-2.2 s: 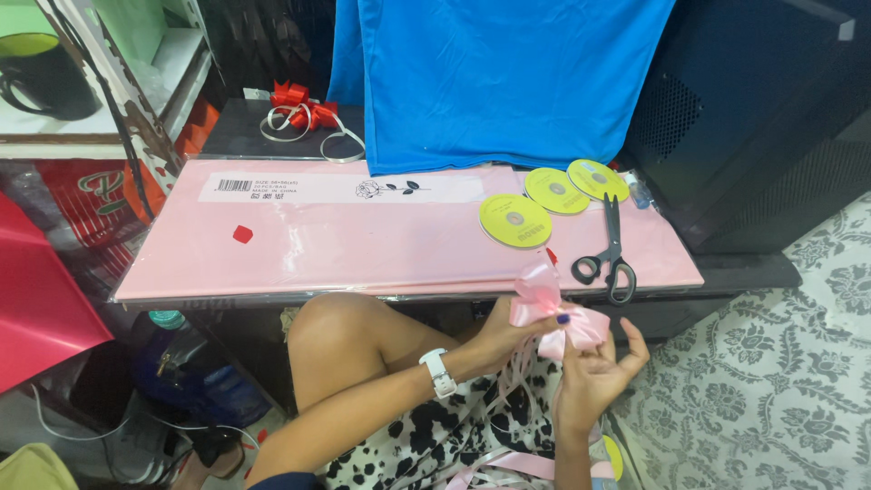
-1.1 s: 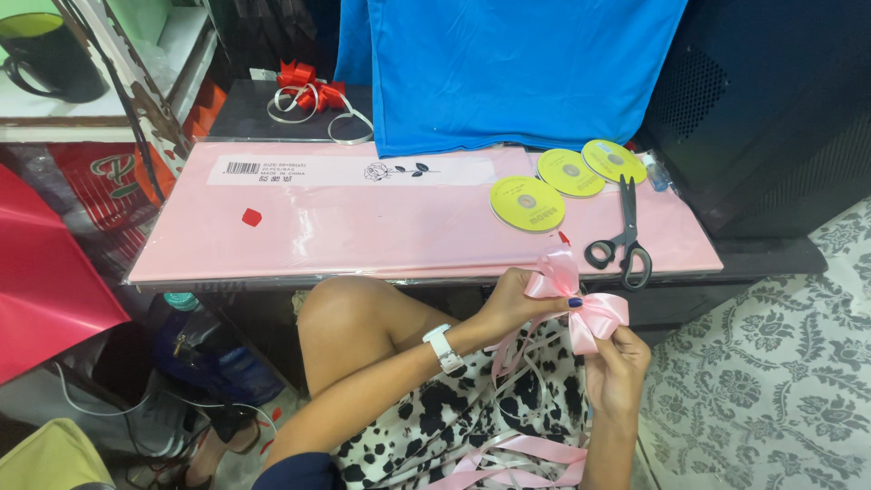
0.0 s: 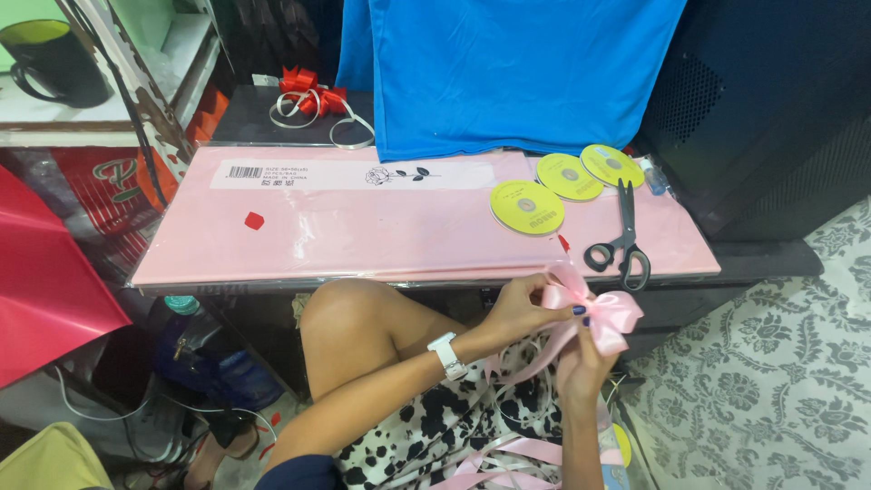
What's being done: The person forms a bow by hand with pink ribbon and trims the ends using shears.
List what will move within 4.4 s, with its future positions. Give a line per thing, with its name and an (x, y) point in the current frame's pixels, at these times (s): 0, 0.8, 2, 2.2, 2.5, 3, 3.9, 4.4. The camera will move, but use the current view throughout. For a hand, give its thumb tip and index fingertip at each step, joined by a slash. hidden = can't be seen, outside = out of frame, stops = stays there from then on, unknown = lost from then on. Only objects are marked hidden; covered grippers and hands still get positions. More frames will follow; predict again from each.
pink ribbon bow: (588, 306) (612, 315) (595, 316) (597, 316) (600, 317) (605, 318) (611, 325) (571, 298)
left hand: (581, 315)/(569, 298) (571, 329)/(589, 313) (574, 321)/(573, 317) (571, 318)/(581, 315) (568, 316)/(587, 309) (575, 320)/(584, 309) (595, 380)/(599, 324) (577, 307)/(564, 291)
right hand: (579, 317)/(600, 302) (607, 329)/(618, 335) (596, 320)/(605, 315) (598, 320)/(608, 316) (601, 320)/(608, 321) (606, 322)/(620, 320) (606, 336)/(619, 332) (614, 330)/(598, 326)

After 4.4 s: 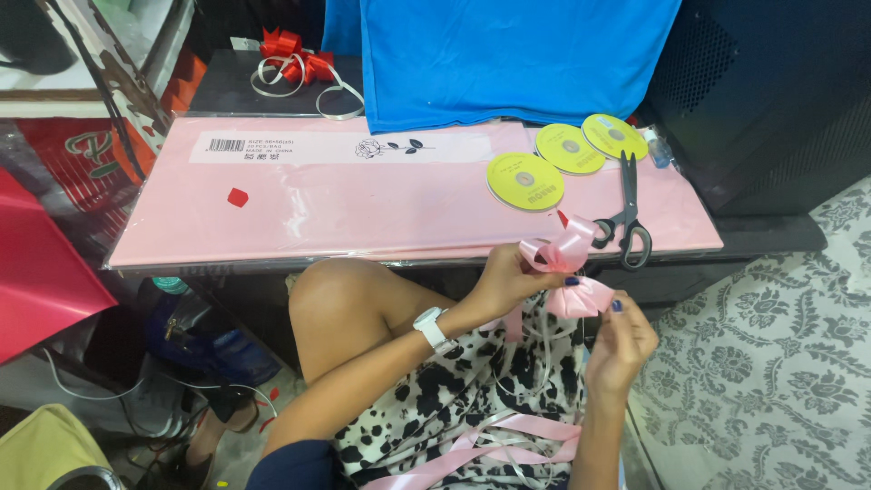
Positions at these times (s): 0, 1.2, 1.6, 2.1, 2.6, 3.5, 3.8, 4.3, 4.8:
pink ribbon bow: (570, 275) (570, 284) (571, 296) (572, 302) (573, 304) (573, 300) (573, 312) (574, 311) (578, 306)
left hand: (577, 284)/(564, 268) (576, 290)/(568, 274) (573, 307)/(572, 282) (570, 315)/(572, 292) (577, 310)/(566, 307) (573, 303)/(572, 296) (577, 319)/(566, 305) (576, 319)/(575, 290) (578, 310)/(574, 291)
right hand: (614, 307)/(598, 302) (580, 309)/(581, 294) (616, 303)/(600, 297) (574, 314)/(581, 310) (591, 322)/(591, 328) (597, 322)/(599, 330) (614, 308)/(622, 297) (613, 299)/(626, 282) (593, 302)/(602, 300)

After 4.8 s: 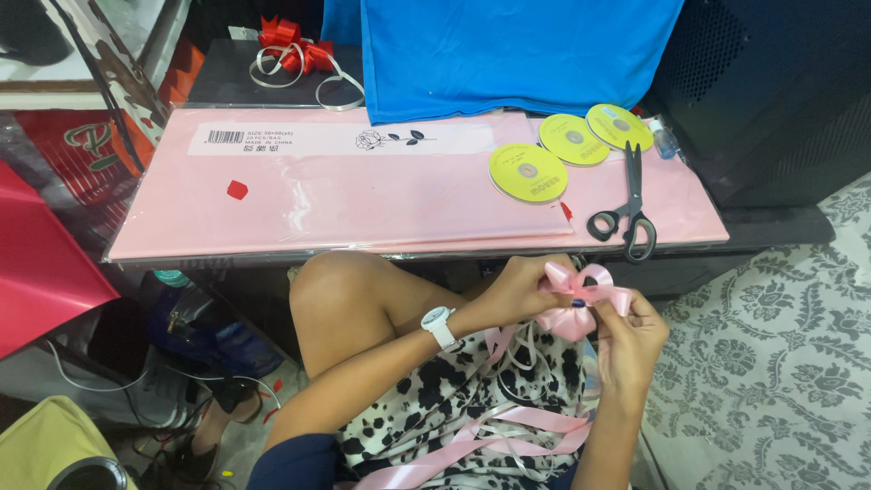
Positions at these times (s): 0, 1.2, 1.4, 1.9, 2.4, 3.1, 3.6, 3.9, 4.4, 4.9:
pink ribbon bow: (580, 299) (572, 315) (567, 330) (565, 365) (578, 299) (579, 283) (590, 285) (577, 283) (585, 286) (566, 294)
left hand: (580, 304)/(577, 284) (568, 327)/(566, 310) (574, 331)/(579, 318) (564, 366)/(576, 355) (581, 306)/(579, 291) (587, 294)/(575, 273) (586, 301)/(577, 272) (570, 274)/(564, 266) (572, 255)/(569, 222) (562, 261)/(554, 259)
right hand: (595, 296)/(605, 293) (550, 310)/(581, 275) (579, 294)/(581, 308) (572, 305)/(579, 305) (654, 281)/(628, 278) (573, 280)/(578, 281) (583, 280)/(590, 287) (565, 278)/(575, 288) (582, 283)/(592, 289) (557, 291)/(569, 292)

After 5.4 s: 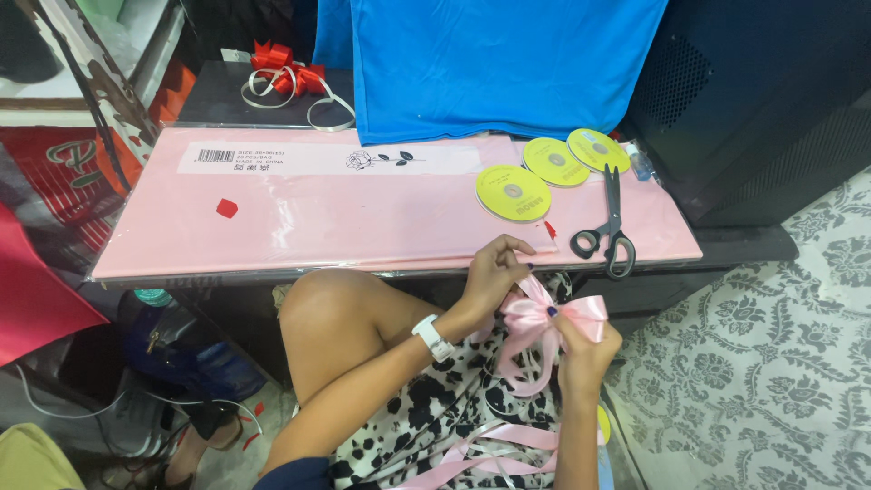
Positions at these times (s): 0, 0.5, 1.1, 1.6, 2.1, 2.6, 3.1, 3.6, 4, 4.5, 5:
pink ribbon bow: (551, 313) (593, 298) (558, 295) (470, 192) (512, 225) (557, 287) (557, 285) (560, 293) (558, 292) (551, 273) (562, 280)
left hand: (527, 273)/(532, 255) (553, 277)/(545, 269) (562, 302)/(548, 306) (474, 198)/(460, 189) (514, 228)/(515, 220) (564, 293)/(570, 277) (564, 297)/(570, 286) (567, 299)/(556, 297) (566, 295)/(563, 291) (553, 276)/(551, 268) (555, 287)/(564, 275)
right hand: (547, 312)/(561, 318) (609, 299)/(607, 300) (572, 306)/(576, 303) (649, 372)/(642, 381) (830, 436)/(837, 445) (599, 319)/(618, 312) (577, 314)/(576, 316) (574, 314)/(572, 329) (574, 317)/(577, 337) (575, 314)/(589, 308) (590, 323)/(621, 313)

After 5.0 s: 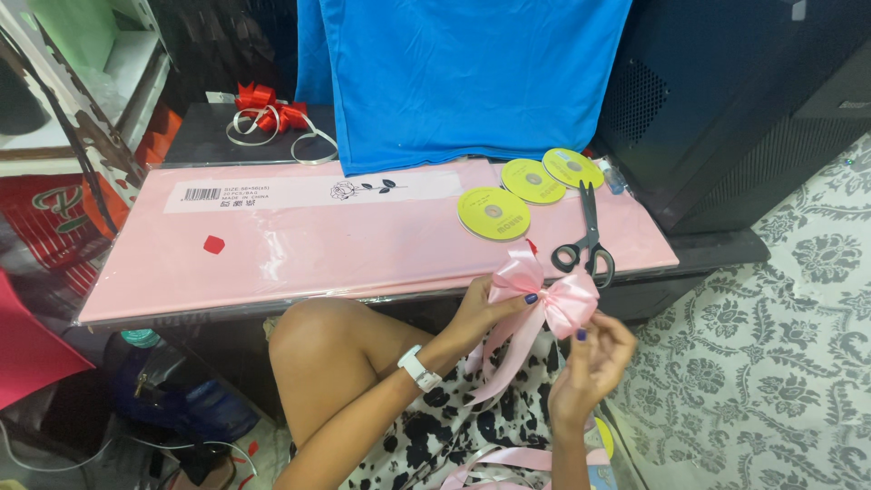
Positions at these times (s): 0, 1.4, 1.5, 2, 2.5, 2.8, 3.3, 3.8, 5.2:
pink ribbon bow: (542, 293) (546, 309) (538, 294) (512, 264) (533, 70) (333, 10) (315, 136) stops
long loose pink ribbon: (512, 460) (512, 460) (512, 460) (512, 460) (512, 460) (512, 460) (512, 460) (497, 468) (442, 248)
left hand: (534, 300)/(542, 288) (534, 315)/(541, 293) (527, 302)/(530, 278) (511, 266)/(499, 251) (523, 76)/(512, 63) outside (547, 226)/(541, 215) (507, 338)/(490, 327) (418, 93)/(434, 93)
right hand: (572, 333)/(600, 321) (612, 327)/(564, 307) (584, 327)/(556, 312) (542, 319)/(529, 320) (546, 341)/(539, 351) (554, 352)/(544, 345) (523, 432)/(520, 419) (522, 442)/(525, 447) (530, 416)/(558, 384)

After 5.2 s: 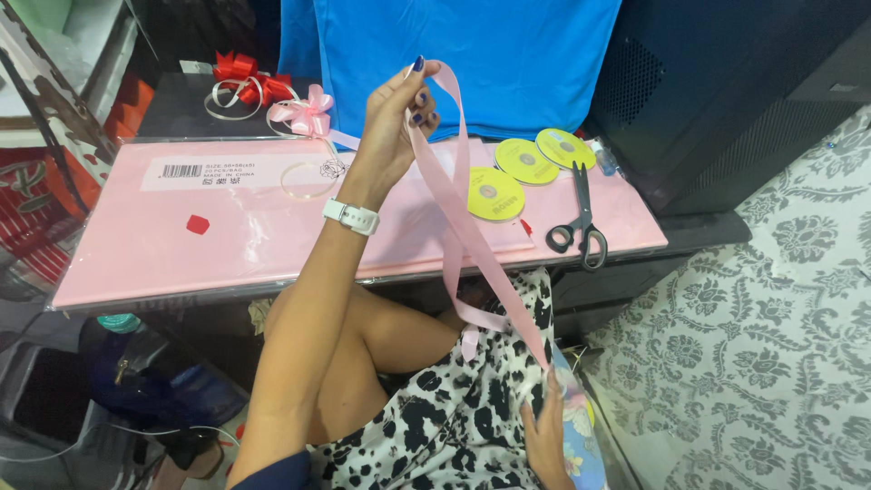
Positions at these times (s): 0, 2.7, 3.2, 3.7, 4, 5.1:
long loose pink ribbon: (463, 225) (487, 254) (485, 255) (508, 273) (556, 303) (578, 256)
left hand: (423, 64)/(439, 65) (488, 151)/(483, 147) (490, 151)/(482, 151) (555, 201)/(575, 194) (599, 297)/(655, 265) (550, 258)/(573, 256)

